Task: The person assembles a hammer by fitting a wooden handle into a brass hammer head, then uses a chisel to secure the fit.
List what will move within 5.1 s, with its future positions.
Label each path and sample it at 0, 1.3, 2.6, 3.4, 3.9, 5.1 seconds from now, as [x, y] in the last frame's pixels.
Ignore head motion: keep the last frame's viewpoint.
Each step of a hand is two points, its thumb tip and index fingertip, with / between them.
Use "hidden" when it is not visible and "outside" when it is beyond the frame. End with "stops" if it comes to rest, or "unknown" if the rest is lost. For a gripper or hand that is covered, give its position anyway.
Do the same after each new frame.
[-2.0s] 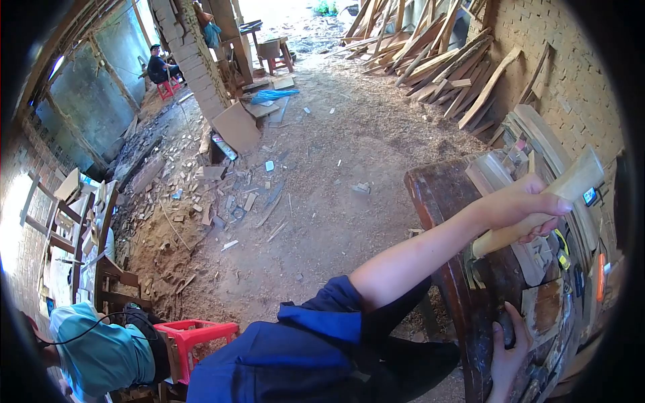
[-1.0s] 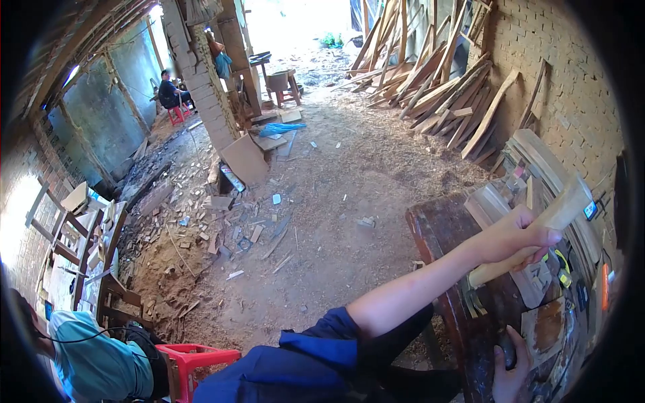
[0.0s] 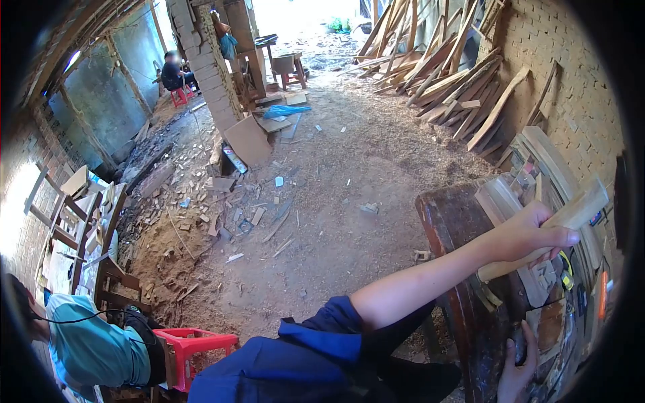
claw hammer with wooden handle: [524, 256] [533, 246] [521, 297] [503, 295] [507, 300] [509, 293]
chisel with dark handle: [515, 328] [520, 325] [547, 321] [518, 316] [513, 322] [518, 316]
left hand: [573, 241]/[554, 258] [493, 248]/[518, 311] [546, 270]/[533, 269] [526, 279]/[515, 256] [535, 285]/[524, 265] [536, 269]/[524, 266]
right hand: [513, 340]/[525, 322] [514, 344]/[531, 326] [543, 342]/[551, 325] [506, 347]/[531, 319] [500, 349]/[526, 320] [507, 334]/[530, 314]

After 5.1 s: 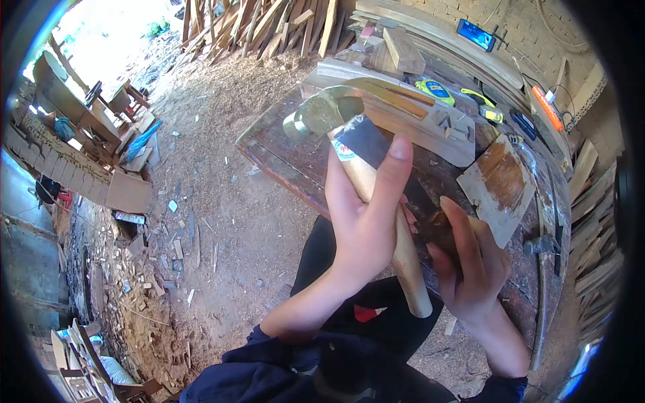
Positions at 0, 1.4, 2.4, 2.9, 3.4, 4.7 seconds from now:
claw hammer with wooden handle: [377, 196] [393, 197] [392, 204] [393, 191] [398, 192] [404, 188]
chisel with dark handle: [427, 212] [440, 209] [432, 213] [443, 206] [441, 204] [441, 198]
left hand: [395, 138]/[383, 140] [412, 155]/[393, 143] [393, 151]/[389, 154] [396, 137]/[390, 137] [389, 131]/[402, 153] [398, 136]/[407, 156]
right hand: [428, 242]/[445, 201] [446, 247]/[460, 196] [443, 252]/[451, 204] [448, 245]/[460, 195] [450, 240]/[464, 194] [446, 228]/[455, 186]

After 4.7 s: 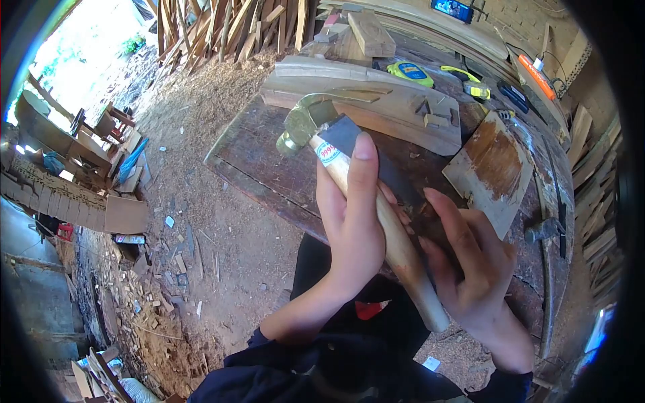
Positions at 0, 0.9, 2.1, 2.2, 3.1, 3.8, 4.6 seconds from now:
claw hammer with wooden handle: [369, 201] [356, 208] [369, 198] [369, 198] [374, 201] [375, 203] [369, 199]
chisel with dark handle: [417, 206] [416, 212] [434, 199] [434, 199] [435, 198] [433, 201] [410, 202]
left hand: [353, 142]/[372, 161] [337, 138]/[364, 161] [331, 136]/[354, 137] [321, 135]/[354, 137] [344, 141]/[367, 163] [355, 147]/[362, 150] [345, 145]/[362, 142]
right hand: [427, 239]/[432, 191] [435, 256]/[436, 200] [446, 246]/[453, 190] [446, 245]/[451, 190] [448, 237]/[448, 188] [450, 234]/[445, 192] [426, 241]/[428, 194]

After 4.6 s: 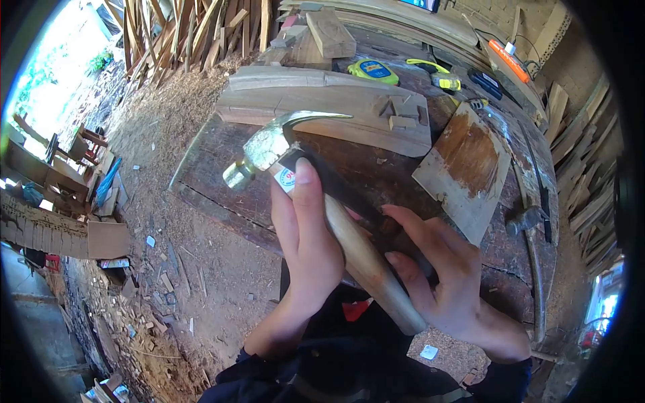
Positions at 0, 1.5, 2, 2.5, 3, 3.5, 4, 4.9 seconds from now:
claw hammer with wooden handle: [331, 222] [334, 215] [336, 217] [337, 215] [346, 219] [345, 218] [351, 217] [350, 226]
chisel with dark handle: [376, 219] [383, 209] [381, 212] [382, 209] [383, 214] [389, 211] [388, 210] [393, 215]
left hand: [297, 168]/[318, 159] [315, 165]/[323, 158] [319, 162]/[330, 156] [319, 162]/[331, 153] [326, 163]/[334, 147] [323, 161]/[336, 163] [333, 163]/[338, 149] [319, 160]/[334, 150]
right hand: [397, 257]/[395, 209] [400, 246]/[399, 197] [398, 251]/[394, 208] [398, 245]/[399, 203] [399, 247]/[395, 209] [405, 244]/[404, 199] [403, 246]/[403, 202] [407, 261]/[405, 202]

